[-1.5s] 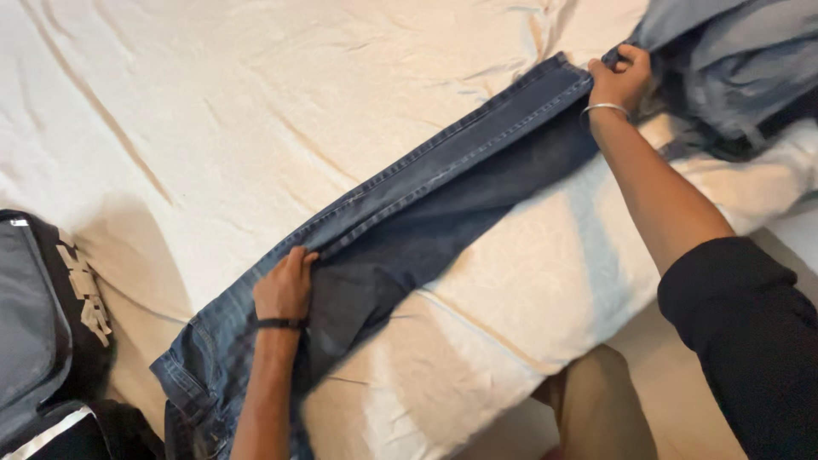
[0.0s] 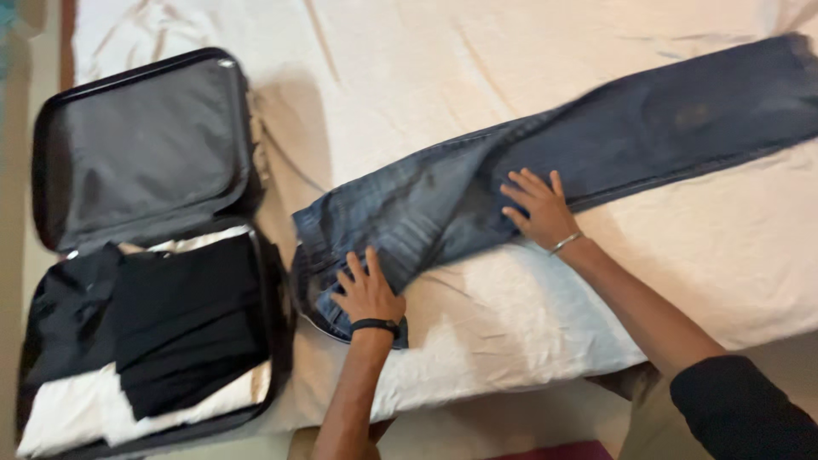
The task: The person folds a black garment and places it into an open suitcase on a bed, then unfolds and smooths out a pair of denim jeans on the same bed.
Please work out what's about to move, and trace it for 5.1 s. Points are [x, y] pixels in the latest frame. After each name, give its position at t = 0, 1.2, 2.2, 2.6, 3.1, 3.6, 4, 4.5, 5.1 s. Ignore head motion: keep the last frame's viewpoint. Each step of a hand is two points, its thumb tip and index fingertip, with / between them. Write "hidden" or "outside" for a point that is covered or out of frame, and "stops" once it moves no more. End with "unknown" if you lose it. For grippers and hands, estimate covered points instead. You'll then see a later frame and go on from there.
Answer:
dark blue denim jeans: [530, 166] [537, 169] [535, 186] [523, 198] [522, 258] [532, 271] [533, 237] [529, 255] [534, 271]
left hand: [395, 297]/[366, 244] [335, 250]/[297, 248] [319, 274]/[296, 286] [313, 294]/[289, 302] [348, 390]/[328, 401] [393, 397]/[367, 375] [399, 331]/[378, 303] [386, 352]/[350, 336] [349, 380]/[349, 371]
right hand: [505, 210]/[504, 188] [562, 212]/[562, 180] [587, 228]/[581, 193] [508, 264]/[494, 231] [553, 310]/[526, 291] [537, 302]/[504, 284] [444, 268]/[458, 236] [442, 292]/[454, 250] outside/[360, 403]

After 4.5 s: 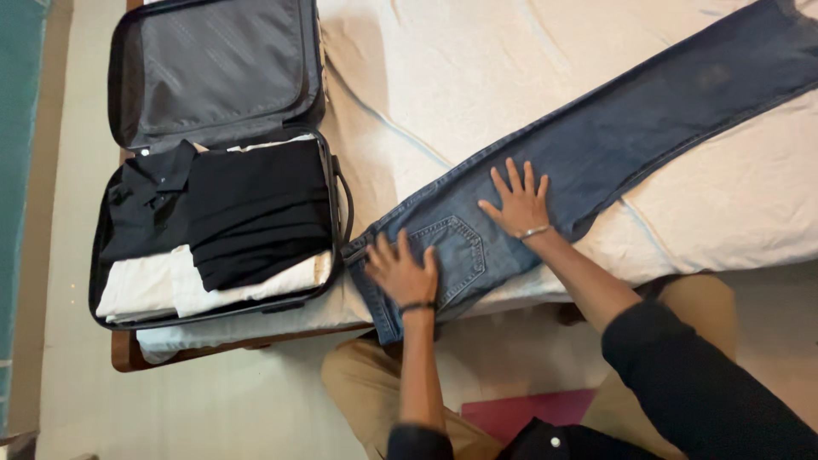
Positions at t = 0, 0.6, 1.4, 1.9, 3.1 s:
dark blue denim jeans: [569, 166] [578, 169] [642, 126] [614, 152] [595, 166]
left hand: [430, 248]/[398, 231] [395, 268]/[393, 266] [524, 203]/[481, 206] [485, 223]/[475, 215] [543, 189]/[514, 192]
right hand: [481, 205]/[495, 168] [428, 343]/[413, 274] [594, 182]/[616, 152] [553, 181]/[570, 148] [669, 125]/[703, 119]

